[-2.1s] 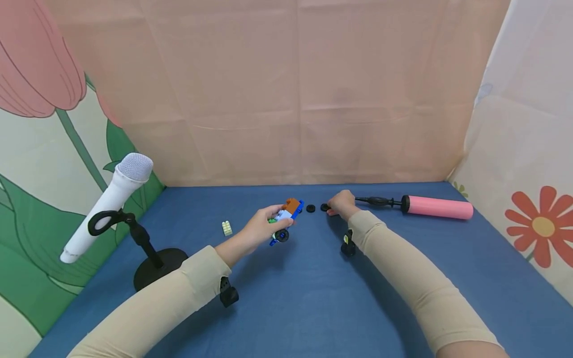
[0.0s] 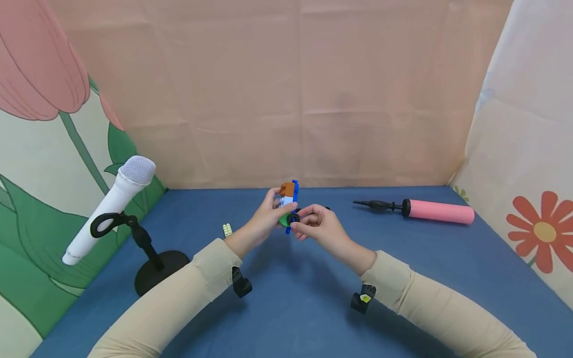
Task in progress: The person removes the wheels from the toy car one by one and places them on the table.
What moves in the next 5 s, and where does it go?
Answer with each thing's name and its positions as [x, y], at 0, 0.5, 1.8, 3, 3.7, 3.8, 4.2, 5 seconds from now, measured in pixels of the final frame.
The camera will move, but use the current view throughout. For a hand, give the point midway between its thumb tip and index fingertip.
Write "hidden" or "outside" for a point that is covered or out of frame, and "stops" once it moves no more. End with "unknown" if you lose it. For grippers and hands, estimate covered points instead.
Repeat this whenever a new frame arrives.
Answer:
toy block car: [287, 204] [290, 203] [289, 206] [281, 216] [285, 218] [285, 219] [284, 216] [291, 217]
black toy wheel: [294, 220] [296, 219] [293, 221] [324, 203] [343, 212] stops
left hand: [286, 195] [288, 194] [284, 198] [280, 207] [284, 209] [284, 210] [283, 208] [292, 209]
right hand: [291, 221] [291, 222] [290, 224] [324, 199] [345, 209] [346, 210] stops

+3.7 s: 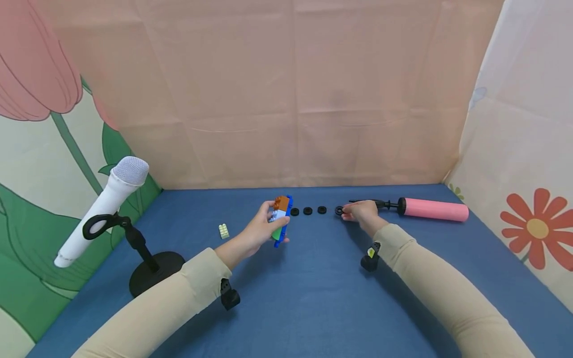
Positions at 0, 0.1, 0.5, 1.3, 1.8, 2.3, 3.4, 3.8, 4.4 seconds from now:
toy block car: [281, 218] [281, 219] [280, 216] [287, 217] [287, 216] [295, 219] [297, 218] [299, 209] [292, 214]
left hand: [280, 209] [280, 209] [279, 207] [287, 209] [287, 213] [294, 218] [293, 218] [283, 208] [276, 213]
right hand: [341, 208] [342, 209] [343, 209] [346, 208] [336, 201] [317, 197] [304, 211] [308, 206] [302, 211]

